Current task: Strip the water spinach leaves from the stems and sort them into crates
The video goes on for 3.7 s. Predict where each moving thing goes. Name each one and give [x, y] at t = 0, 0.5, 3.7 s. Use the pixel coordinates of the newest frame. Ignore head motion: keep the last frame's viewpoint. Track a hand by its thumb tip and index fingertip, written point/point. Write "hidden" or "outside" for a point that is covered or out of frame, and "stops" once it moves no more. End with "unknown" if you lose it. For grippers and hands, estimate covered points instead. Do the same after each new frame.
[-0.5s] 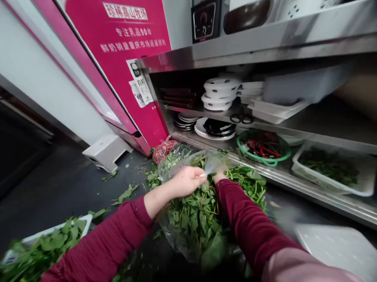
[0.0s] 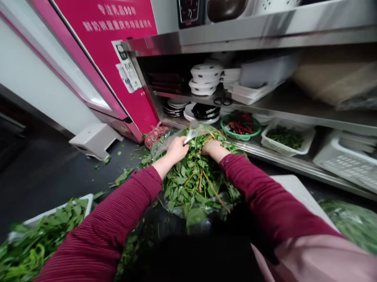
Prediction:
large clear plastic bag of water spinach: [194, 172] [197, 167] [182, 186]
left hand: [186, 147]/[188, 141] [210, 152]/[213, 145] unknown

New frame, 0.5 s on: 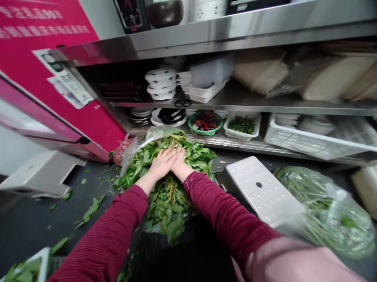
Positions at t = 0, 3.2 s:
large clear plastic bag of water spinach: [168, 176] [158, 200]

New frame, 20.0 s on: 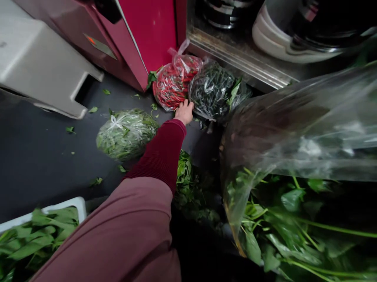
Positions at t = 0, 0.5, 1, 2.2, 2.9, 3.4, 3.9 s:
large clear plastic bag of water spinach: [306, 188] [306, 188] [306, 188] [306, 188] outside outside outside
handful of spinach leaf scraps: [184, 176] [184, 176] [204, 259] [203, 267] hidden hidden hidden
left hand: [192, 112]/[192, 102] [185, 152]/[189, 148] [189, 213]/[189, 203] [203, 223]/[200, 209] [265, 238]/[268, 227] outside/[219, 280] [212, 225]/[211, 223]

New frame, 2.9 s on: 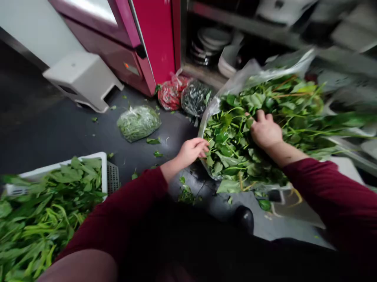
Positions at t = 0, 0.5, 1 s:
left hand: [203, 143]/[208, 144] [186, 227]/[195, 224] [187, 168]/[188, 170]
right hand: [250, 126]/[244, 116] [241, 122]/[251, 115] [263, 125]/[252, 105]

